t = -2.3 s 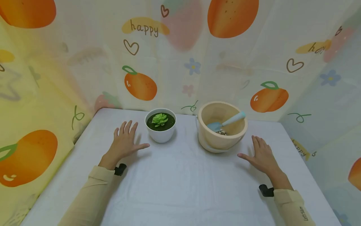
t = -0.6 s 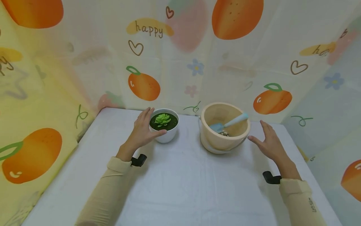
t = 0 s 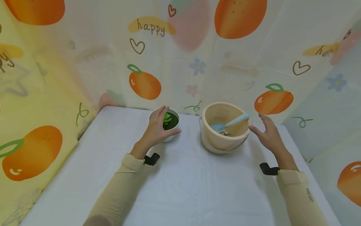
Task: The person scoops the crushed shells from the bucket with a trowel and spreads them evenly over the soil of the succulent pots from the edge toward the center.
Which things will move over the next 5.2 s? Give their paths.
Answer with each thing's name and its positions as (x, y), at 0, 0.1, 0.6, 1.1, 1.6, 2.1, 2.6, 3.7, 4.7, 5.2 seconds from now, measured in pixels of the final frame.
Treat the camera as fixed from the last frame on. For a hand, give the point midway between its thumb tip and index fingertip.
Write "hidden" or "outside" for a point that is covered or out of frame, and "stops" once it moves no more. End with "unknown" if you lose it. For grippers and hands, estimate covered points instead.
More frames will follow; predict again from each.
left hand: (172, 118) (174, 118) (185, 117) (194, 119) (199, 119) (205, 121) stops
right hand: (250, 119) (250, 119) (246, 117) (245, 115) (242, 114) (240, 115) (242, 115) (231, 110) (227, 111) (222, 116)

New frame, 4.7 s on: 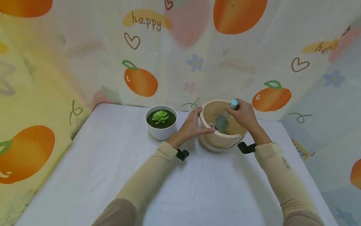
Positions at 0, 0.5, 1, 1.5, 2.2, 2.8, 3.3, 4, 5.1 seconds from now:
light blue trowel: (227, 116) (224, 120) (218, 117) (219, 119) (219, 120) (220, 120) (223, 119) (223, 118) (230, 112)
right hand: (226, 108) (221, 114) (215, 108) (215, 111) (216, 112) (217, 110) (225, 105) (226, 106) (239, 100)

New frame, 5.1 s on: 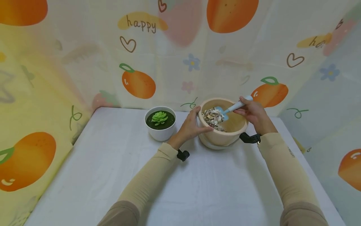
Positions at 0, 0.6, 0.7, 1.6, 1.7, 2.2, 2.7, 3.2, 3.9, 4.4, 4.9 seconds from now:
light blue trowel: (228, 110) (235, 108) (235, 108) (236, 110) (236, 109) (237, 109) (238, 108) (236, 106) (229, 105) (225, 103) (217, 102)
right hand: (236, 98) (245, 96) (246, 97) (247, 99) (248, 99) (249, 99) (249, 98) (247, 96) (241, 95) (236, 94) (228, 92)

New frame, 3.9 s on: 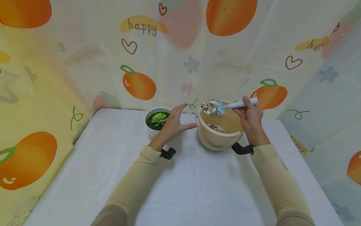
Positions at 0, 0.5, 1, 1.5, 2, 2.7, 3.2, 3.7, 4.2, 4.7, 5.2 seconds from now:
light blue trowel: (228, 106) (224, 104) (217, 103) (207, 103) (198, 103) (187, 104) (180, 105) (177, 107) (173, 109) (171, 110) (169, 110)
left hand: (189, 114) (181, 112) (172, 111) (162, 112) (157, 114) (153, 116) (151, 117) unknown
right hand: (240, 97) (235, 95) (227, 94) (217, 94) (208, 94) (197, 94) (190, 94) (185, 95) (181, 97) (178, 97) (175, 99)

